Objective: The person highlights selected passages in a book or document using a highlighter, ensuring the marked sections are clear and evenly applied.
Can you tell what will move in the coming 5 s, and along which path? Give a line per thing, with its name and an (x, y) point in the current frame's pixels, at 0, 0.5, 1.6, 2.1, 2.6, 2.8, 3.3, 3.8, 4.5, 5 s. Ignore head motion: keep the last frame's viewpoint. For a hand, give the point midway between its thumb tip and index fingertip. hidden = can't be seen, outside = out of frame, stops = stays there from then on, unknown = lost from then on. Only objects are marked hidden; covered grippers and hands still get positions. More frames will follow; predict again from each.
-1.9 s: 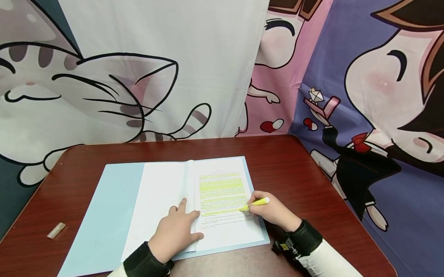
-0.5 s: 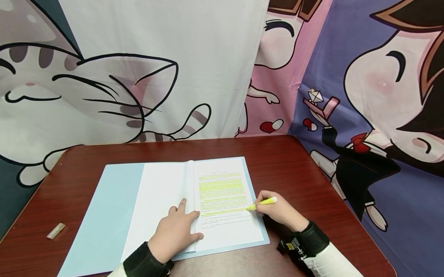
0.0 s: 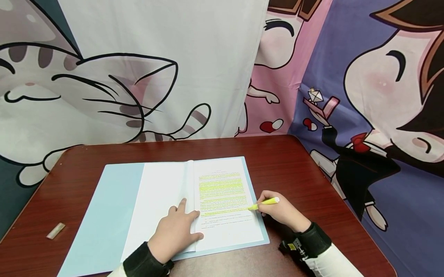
yellow highlighter: (264, 204) (265, 204) (230, 210) (217, 211) (215, 212) (216, 212) (218, 211) (223, 210) (230, 209) (230, 208)
right hand: (254, 208) (254, 208) (219, 213) (206, 214) (204, 215) (204, 216) (207, 216) (212, 215) (220, 214) (219, 212)

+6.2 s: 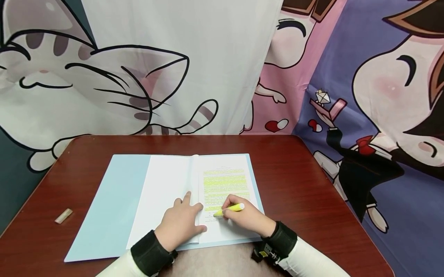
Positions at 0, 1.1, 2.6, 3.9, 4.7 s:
yellow highlighter: (229, 211) (228, 213) (237, 212) (248, 212) (255, 212)
right hand: (218, 212) (217, 217) (228, 217) (238, 216) (245, 215)

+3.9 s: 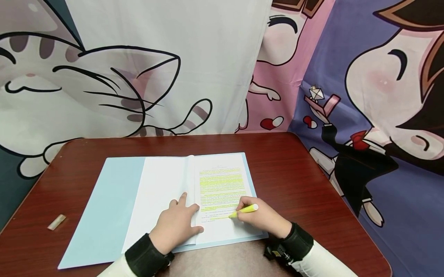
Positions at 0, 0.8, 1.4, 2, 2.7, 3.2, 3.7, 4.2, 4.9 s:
yellow highlighter: (243, 212) (251, 211) (258, 210) (264, 209) (266, 208) (240, 210) (218, 215) (217, 217) (221, 216)
right hand: (233, 216) (241, 215) (247, 214) (253, 213) (255, 212) (228, 212) (207, 218) (205, 221) (210, 221)

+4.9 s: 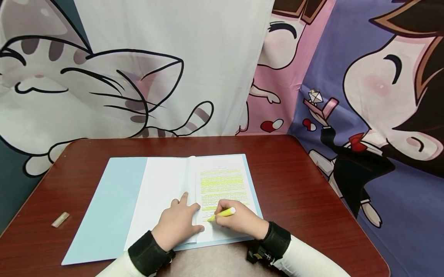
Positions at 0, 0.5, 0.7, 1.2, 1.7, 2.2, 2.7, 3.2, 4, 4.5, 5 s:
yellow highlighter: (222, 215) (227, 214) (229, 214) (239, 205) (235, 198) (240, 188) (241, 187) (244, 184) (229, 179) (223, 180) (220, 183)
translucent highlighter cap: (60, 220) (60, 220) (60, 220) (60, 220) (60, 220) (62, 218) (64, 216) (101, 202) (169, 176) (190, 181) (193, 185)
left hand: (196, 219) (196, 219) (196, 219) (195, 216) (150, 199) (63, 214) (53, 223) unknown
right hand: (211, 220) (216, 220) (218, 220) (223, 209) (223, 198) (227, 188) (228, 186) (233, 183) (222, 177) (219, 180) (216, 182)

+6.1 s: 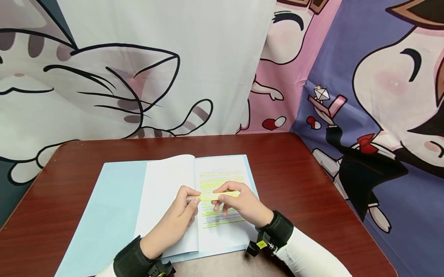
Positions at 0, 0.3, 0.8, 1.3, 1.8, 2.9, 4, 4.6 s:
yellow highlighter: (216, 196) (217, 196) (218, 198) (254, 184) (268, 184) (271, 188) stops
translucent highlighter cap: (194, 199) (194, 198) (201, 196) (242, 181) (259, 177) stops
light blue document folder: (184, 207) (184, 207) (184, 207) (184, 207) (184, 207) (183, 205) (214, 200) (220, 202)
left hand: (195, 196) (195, 196) (171, 196) (98, 216) (82, 228) (62, 216) (192, 212) (194, 218)
right hand: (209, 198) (209, 199) (214, 200) (252, 187) (268, 189) (238, 207) (246, 176) (240, 182)

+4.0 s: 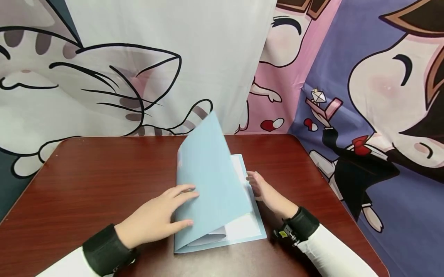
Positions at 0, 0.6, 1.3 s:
left hand: (190, 207) (192, 214) (192, 218)
right hand: (244, 174) (238, 180) (227, 207)

